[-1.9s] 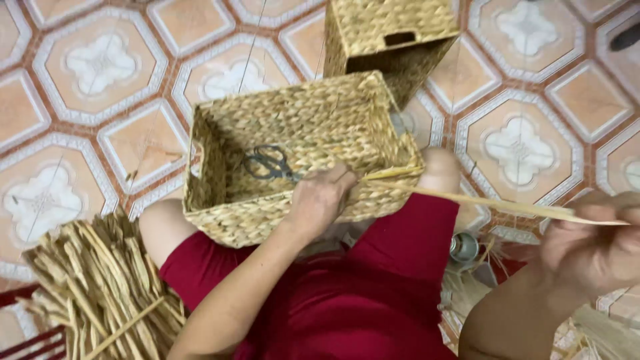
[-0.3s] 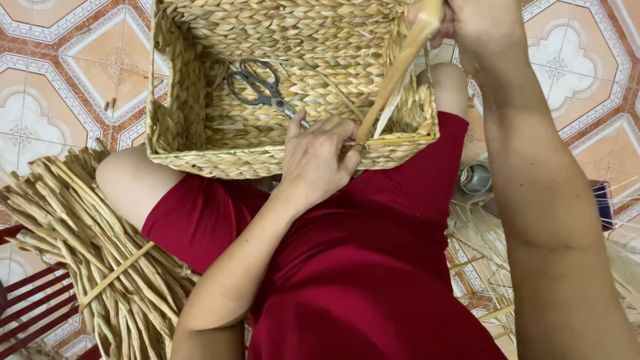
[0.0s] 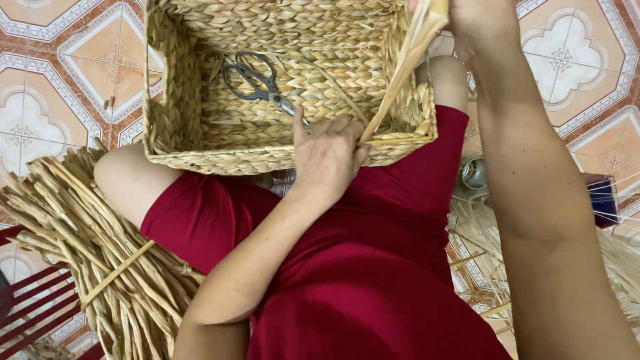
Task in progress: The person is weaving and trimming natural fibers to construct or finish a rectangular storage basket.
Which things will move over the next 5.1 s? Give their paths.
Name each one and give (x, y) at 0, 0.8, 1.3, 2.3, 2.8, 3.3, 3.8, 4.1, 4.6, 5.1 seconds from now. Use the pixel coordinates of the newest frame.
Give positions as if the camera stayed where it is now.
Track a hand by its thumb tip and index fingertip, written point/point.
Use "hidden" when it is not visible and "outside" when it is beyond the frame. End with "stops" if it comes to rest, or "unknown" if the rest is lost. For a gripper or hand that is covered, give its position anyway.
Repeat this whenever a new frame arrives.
long flat dried fiber strip: (405, 65) (357, 66) (363, 142) (403, 245) (431, 64) (412, 60) (400, 57) (390, 54) (374, 54) (387, 54)
left hand: (363, 150)/(360, 136) (351, 138)/(346, 143) (350, 132)/(342, 140) (353, 154)/(358, 142) (362, 146)/(360, 142) (364, 135)/(356, 139) (361, 150)/(355, 138) (357, 148)/(350, 131) (361, 138)/(354, 136) (361, 147)/(354, 135)
right hand: outside (394, 68)/(387, 54) (404, 237)/(405, 234) (484, 338)/(446, 311) outside/(573, 17) unknown

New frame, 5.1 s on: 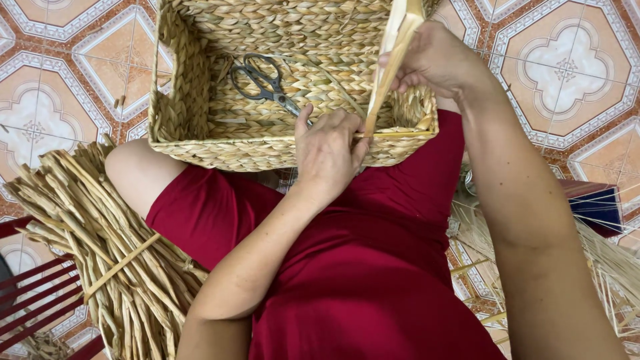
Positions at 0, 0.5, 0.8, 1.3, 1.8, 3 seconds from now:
long flat dried fiber strip: (395, 50) (391, 51) (392, 51) (393, 51) (392, 57) (410, 208)
left hand: (367, 143)/(360, 130) (364, 146)/(359, 123) (366, 141)/(359, 129) (370, 143)/(360, 128) (370, 138)/(363, 127) (357, 132)/(352, 133)
right hand: (378, 58)/(380, 55) (372, 61)/(375, 65) (370, 72)/(378, 71) (376, 64)/(378, 66) (368, 82)/(374, 80) (406, 197)/(408, 187)

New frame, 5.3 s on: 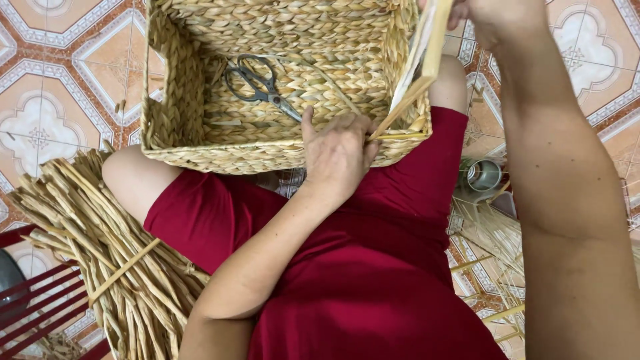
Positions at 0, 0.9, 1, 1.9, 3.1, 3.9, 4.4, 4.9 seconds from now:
long flat dried fiber strip: (425, 70) (430, 62) (424, 62) (387, 57) (426, 223) (391, 262) (406, 137) (416, 55)
left hand: (372, 145)/(370, 131) (373, 143)/(371, 131) (376, 143)/(373, 133) (368, 132)/(363, 138) (363, 126)/(358, 131) (361, 140)/(374, 132) (373, 136)/(368, 141) (373, 129)/(368, 136)
right hand: outside/(431, 3) (391, 0)/(383, 19) (383, 34)/(375, 38) (384, 118)/(384, 113) (393, 192)/(391, 179) (417, 312)/(411, 295) unknown

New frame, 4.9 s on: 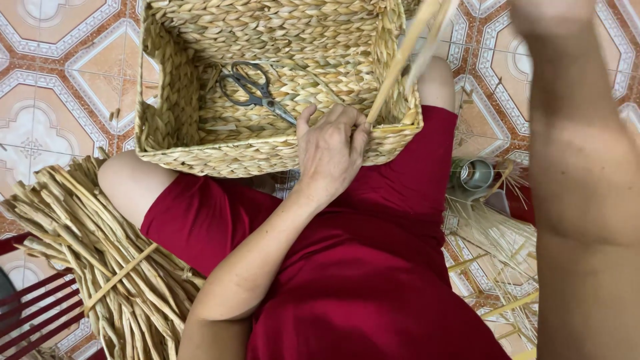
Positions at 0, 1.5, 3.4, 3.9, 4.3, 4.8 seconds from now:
long flat dried fiber strip: (405, 50) (369, 95) hidden (436, 56) (409, 57) (410, 57)
left hand: (364, 123)/(360, 130) (363, 124)/(358, 129) (375, 120)/(368, 125) (387, 139)/(380, 128) (376, 142)/(376, 129) (382, 138)/(378, 128)
right hand: outside/(472, 8) (385, 155)/(377, 139) unknown

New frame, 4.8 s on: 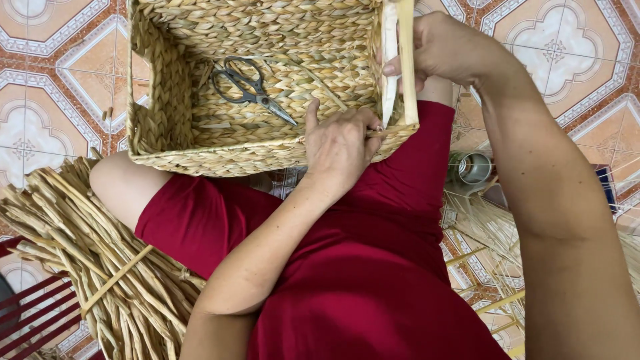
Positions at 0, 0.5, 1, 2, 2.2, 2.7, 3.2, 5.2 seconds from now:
long flat dried fiber strip: (404, 55) (397, 55) (372, 60) (372, 60) (367, 66) (427, 200) (472, 185) (405, 54)
left hand: (377, 138)/(372, 128) (370, 138)/(366, 121) (366, 126)/(361, 128) (367, 128)/(362, 131) (367, 125)/(365, 131) (368, 125)/(356, 131) (369, 125)/(354, 129) (374, 139)/(363, 130)
right hand: (383, 69)/(378, 59) (379, 77)/(381, 72) (380, 78)/(376, 71) (389, 97)/(384, 86) (399, 138)/(393, 121) (526, 274)/(514, 277) (442, 178)/(434, 175) outside/(423, 9)

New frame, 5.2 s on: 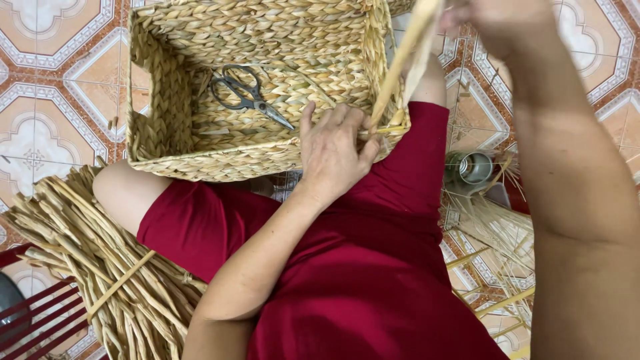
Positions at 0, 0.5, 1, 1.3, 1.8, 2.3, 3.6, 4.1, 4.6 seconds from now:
long flat dried fiber strip: (405, 50) (375, 60) (374, 85) (374, 107) (414, 229) (481, 216) (392, 88) (408, 62) (394, 82)
left hand: (376, 135)/(365, 127) (371, 140)/(361, 123) (370, 122)/(362, 125) (371, 126)/(362, 134) (370, 128)/(359, 131) (366, 140)/(375, 132) (386, 122)/(378, 124) (384, 121)/(380, 119) (382, 120)/(379, 115)
right hand: outside/(423, 5) (372, 22)/(370, 40) (400, 103)/(393, 86) (388, 157)/(388, 153) (389, 188)/(379, 168) (473, 215)/(460, 208) (405, 85)/(384, 66) (404, 122)/(410, 82) (400, 119)/(399, 115)

